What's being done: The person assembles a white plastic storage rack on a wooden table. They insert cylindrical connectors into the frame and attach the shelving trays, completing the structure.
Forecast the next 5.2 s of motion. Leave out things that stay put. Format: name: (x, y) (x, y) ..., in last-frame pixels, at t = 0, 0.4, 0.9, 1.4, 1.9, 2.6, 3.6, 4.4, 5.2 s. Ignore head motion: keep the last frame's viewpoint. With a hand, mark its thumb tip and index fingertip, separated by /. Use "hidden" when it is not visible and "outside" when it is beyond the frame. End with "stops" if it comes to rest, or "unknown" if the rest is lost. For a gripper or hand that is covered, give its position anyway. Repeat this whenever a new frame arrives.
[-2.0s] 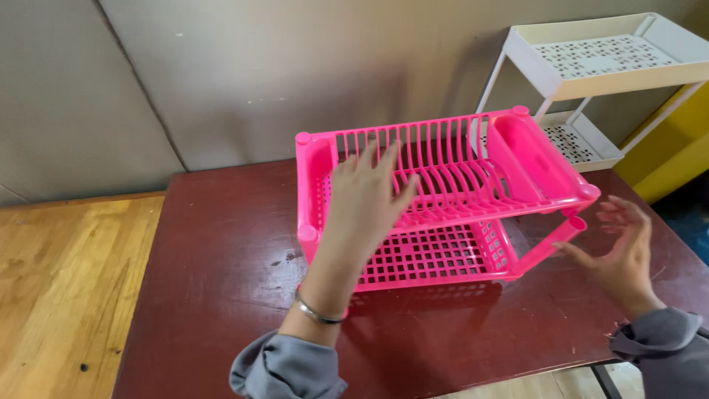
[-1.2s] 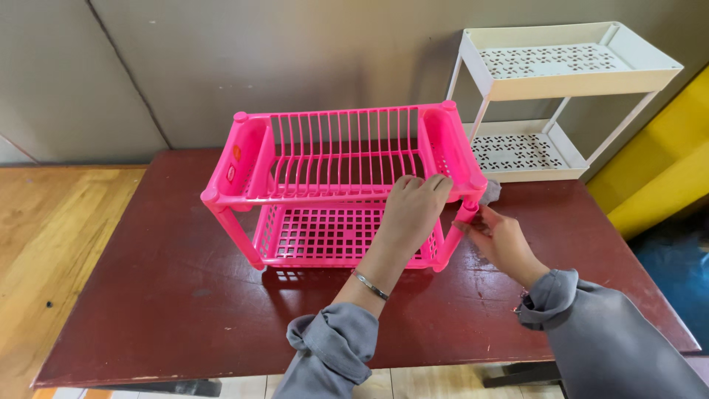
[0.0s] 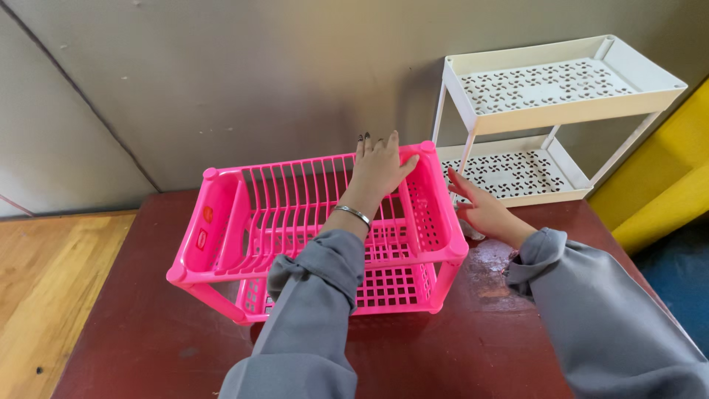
pink two-tier dish rack: (323, 235) (327, 231) (329, 229) (327, 227) (341, 234) (327, 244) (327, 236) (358, 225) (357, 230)
left hand: (417, 158)/(393, 135) (414, 161)/(404, 157) (412, 160)/(404, 159) (413, 157)/(406, 149) (266, 167)/(241, 146) (166, 217)/(157, 221) (210, 179)/(204, 186) (244, 168)/(249, 178) (236, 189)/(206, 168)
right hand: (454, 211)/(448, 169) (438, 193)/(440, 159) (410, 177)/(435, 147) (411, 184)/(443, 152) (427, 192)/(457, 161) (411, 195)/(445, 163) (418, 157)/(447, 163) (437, 132)/(444, 154) (436, 173)/(460, 156)

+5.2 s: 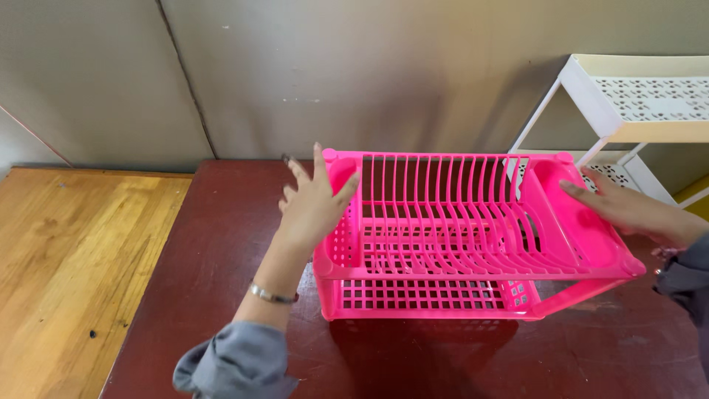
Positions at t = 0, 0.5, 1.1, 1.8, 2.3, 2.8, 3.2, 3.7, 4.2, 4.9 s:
pink two-tier dish rack: (454, 235) (462, 224) (468, 180) (469, 143) stops
left hand: (354, 178)/(314, 148) (348, 212)/(340, 185) (365, 156)/(363, 132) (382, 127)/(377, 111) (381, 125)/(374, 111) (413, 136)/(416, 114) (414, 174)/(424, 132) (456, 229)/(458, 186) (664, 352)/(688, 332) outside
right hand: (569, 188)/(586, 170) (593, 210)/(609, 202) (579, 171)/(601, 162) (583, 124)/(595, 115) (590, 124)/(598, 117) (576, 140)/(593, 119) (542, 173)/(571, 138) (627, 274)/(657, 245) outside outside

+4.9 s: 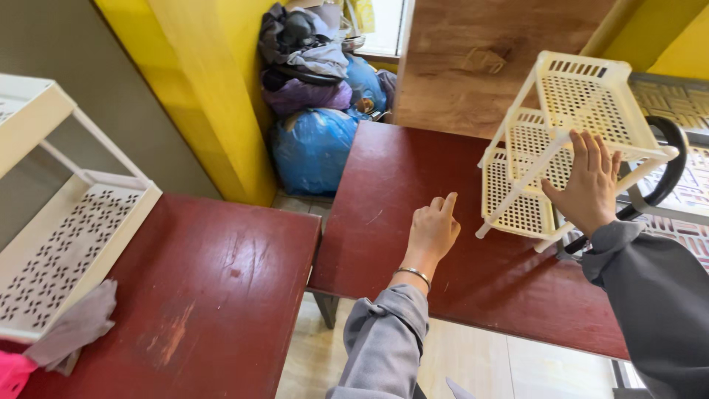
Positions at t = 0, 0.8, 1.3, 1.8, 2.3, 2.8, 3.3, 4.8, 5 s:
cream three-tier basket rack: (565, 150) (539, 141) (469, 135) (272, 204) outside outside outside outside outside
small cream cylindrical connector: hidden hidden hidden (328, 309) outside outside outside outside outside
left hand: (451, 221)/(452, 194) (491, 191)/(473, 152) (381, 126)/(373, 120) (177, 227)/(190, 237) outside outside outside outside outside
right hand: (544, 181)/(579, 131) (546, 193)/(559, 162) (543, 209)/(539, 183) (403, 205)/(393, 170) (129, 291)/(123, 251) outside outside outside outside

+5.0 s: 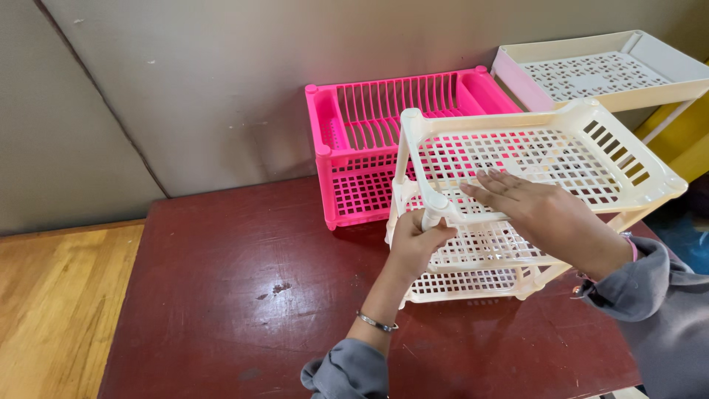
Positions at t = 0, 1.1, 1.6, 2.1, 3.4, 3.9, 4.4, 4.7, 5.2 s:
cream three-tier basket rack: (510, 205) (513, 205) (509, 203) (507, 202) (523, 207) (518, 209) (529, 213) (525, 205) (527, 204)
small cream cylindrical connector: (521, 296) hidden (572, 299) (574, 298) (599, 313) (595, 310) (610, 325) (605, 311) (611, 300)
left hand: (453, 231)/(443, 238) (606, 224)/(608, 194) (601, 197)/(597, 166) (587, 179)/(575, 176) (595, 183)/(599, 170) (594, 175)/(584, 180) (591, 178)/(592, 174) (601, 175)/(596, 177) (607, 178)/(601, 172)
right hand: (507, 210)/(465, 182) (606, 220)/(596, 212) (602, 195)/(591, 202) (586, 207)/(593, 214) (600, 215)/(622, 217) (604, 186)/(594, 201) (609, 208)/(630, 210) (606, 184)/(608, 196) (615, 188)/(611, 191)

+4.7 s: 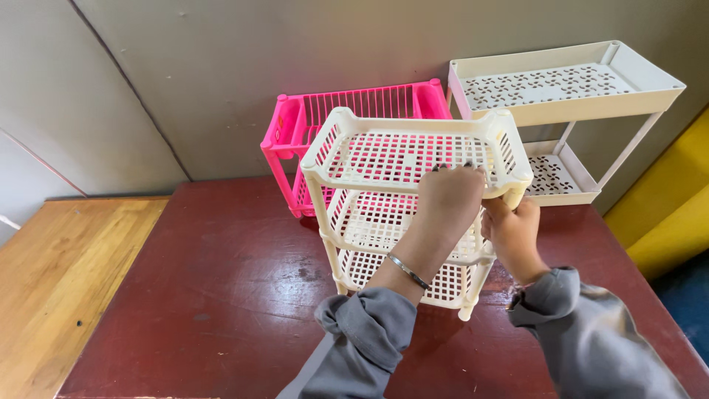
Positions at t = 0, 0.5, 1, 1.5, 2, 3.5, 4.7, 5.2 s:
cream three-tier basket rack: (408, 208) (412, 208) (400, 197) (382, 225) (365, 233) (376, 229) (381, 232) (396, 232)
small cream cylindrical connector: (464, 315) (474, 306) (489, 272) (502, 241) (470, 238) (504, 237) (525, 245) (507, 235)
left hand: (472, 186)/(472, 188) (481, 190)/(477, 183) (374, 164)/(382, 149) (307, 230)/(308, 236) (303, 248)/(303, 245) (313, 251)/(309, 241) (310, 250)/(303, 235) (298, 257)/(251, 237)
right hand: (489, 196)/(489, 208) (496, 200)/(498, 204) (487, 257)/(537, 205) (502, 201)/(505, 214) (474, 212)/(480, 231) (517, 233)/(510, 230) (542, 239)/(534, 245) (521, 230)/(513, 231)

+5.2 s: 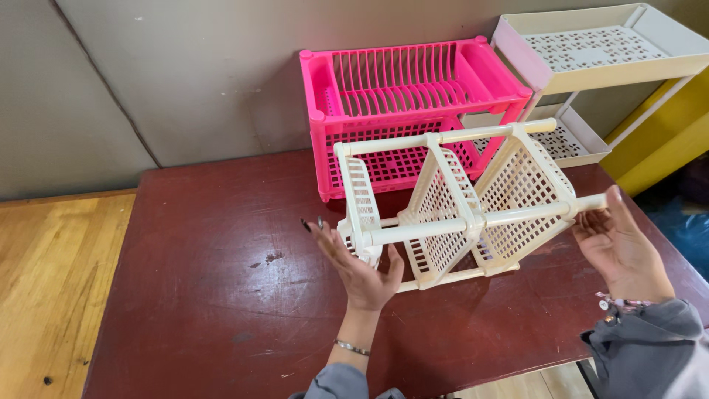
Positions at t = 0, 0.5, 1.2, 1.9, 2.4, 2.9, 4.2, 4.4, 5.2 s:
cream three-tier basket rack: (452, 205) (443, 207) (441, 202) (458, 204) (488, 206) (470, 206) (467, 204) stops
small cream cylindrical connector: (593, 202) (587, 198) (586, 207) (603, 207) (633, 212) (596, 207) (568, 227) (562, 229) (557, 230)
left hand: (394, 248)/(346, 230) (564, 217)/(546, 202) (551, 230)/(536, 217) (589, 212)/(531, 221) (601, 220)/(531, 223) (598, 220)/(527, 221) (581, 157)/(544, 147) (568, 155)/(527, 123) (560, 154)/(516, 142)
right hand: (614, 196)/(596, 197) (607, 197)/(587, 195) (604, 191)/(582, 205) (596, 214)/(587, 201) (617, 218)/(627, 197) (597, 203)/(577, 212) (565, 232)/(568, 219) (558, 234)/(561, 221) (547, 233)/(548, 200)

